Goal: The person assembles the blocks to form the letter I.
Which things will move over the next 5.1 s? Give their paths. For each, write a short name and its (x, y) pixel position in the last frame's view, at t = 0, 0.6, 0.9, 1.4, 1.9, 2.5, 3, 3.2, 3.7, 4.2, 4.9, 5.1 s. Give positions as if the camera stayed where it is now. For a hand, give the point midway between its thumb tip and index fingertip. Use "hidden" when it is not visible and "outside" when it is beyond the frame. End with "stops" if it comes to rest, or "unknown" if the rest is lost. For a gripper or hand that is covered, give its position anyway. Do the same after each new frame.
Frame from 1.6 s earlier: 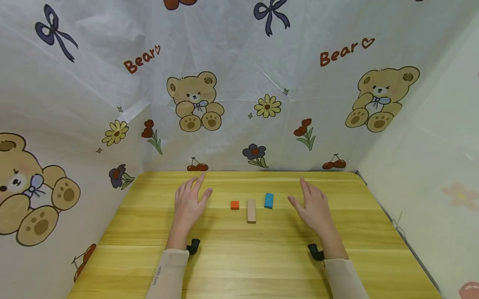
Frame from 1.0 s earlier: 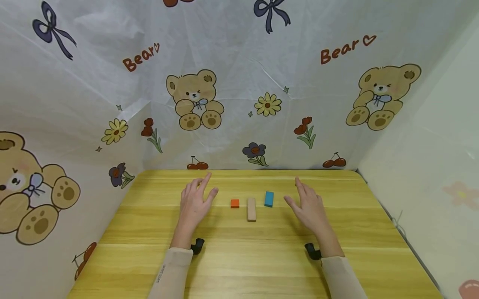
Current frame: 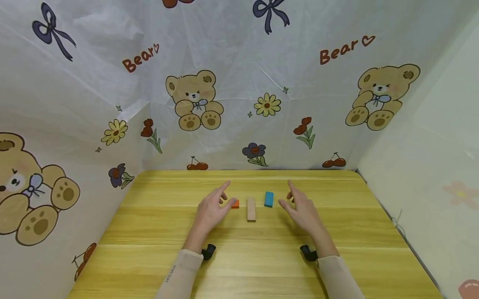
left hand: (237, 190) (245, 199) (246, 201) (247, 205) (250, 208) (251, 209) stops
right hand: (288, 191) (283, 195) (280, 197) (278, 199) stops

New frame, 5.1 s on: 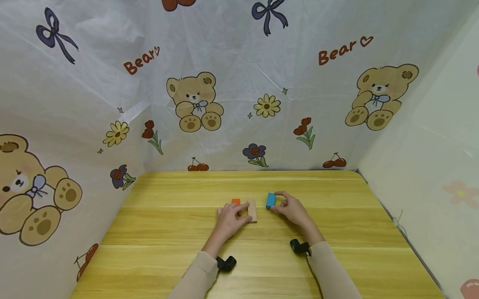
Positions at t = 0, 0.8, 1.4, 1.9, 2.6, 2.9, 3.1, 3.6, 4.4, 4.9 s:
blue rectangular block: (271, 200) (271, 202) (270, 206) (267, 210) (263, 216) (261, 218) (259, 220) (256, 225) (254, 229) (254, 230)
right hand: (277, 201) (276, 203) (275, 207) (273, 211) (267, 217) (265, 220) (263, 222) (260, 226) (258, 231) (258, 232)

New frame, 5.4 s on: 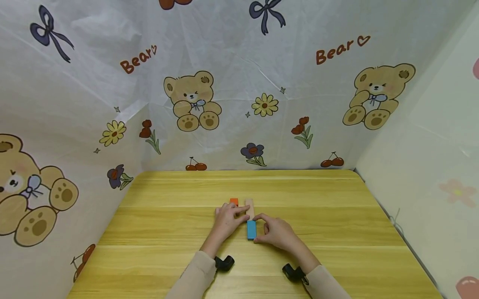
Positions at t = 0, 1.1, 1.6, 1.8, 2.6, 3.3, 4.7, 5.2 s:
left hand: (253, 212) (254, 213) (255, 215) (255, 216) (256, 219) (255, 216) (235, 201) (235, 203)

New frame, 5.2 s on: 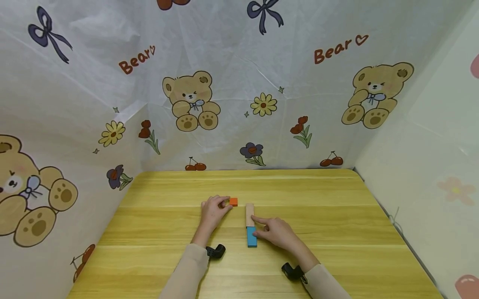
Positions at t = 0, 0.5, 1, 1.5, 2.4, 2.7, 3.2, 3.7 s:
orange square block: (234, 202) (233, 203) (233, 201) (236, 199) (241, 199) (243, 198) (246, 198) (248, 198)
left hand: (235, 203) (235, 203) (234, 202) (237, 200) (242, 200) (244, 199) (246, 199) (248, 198)

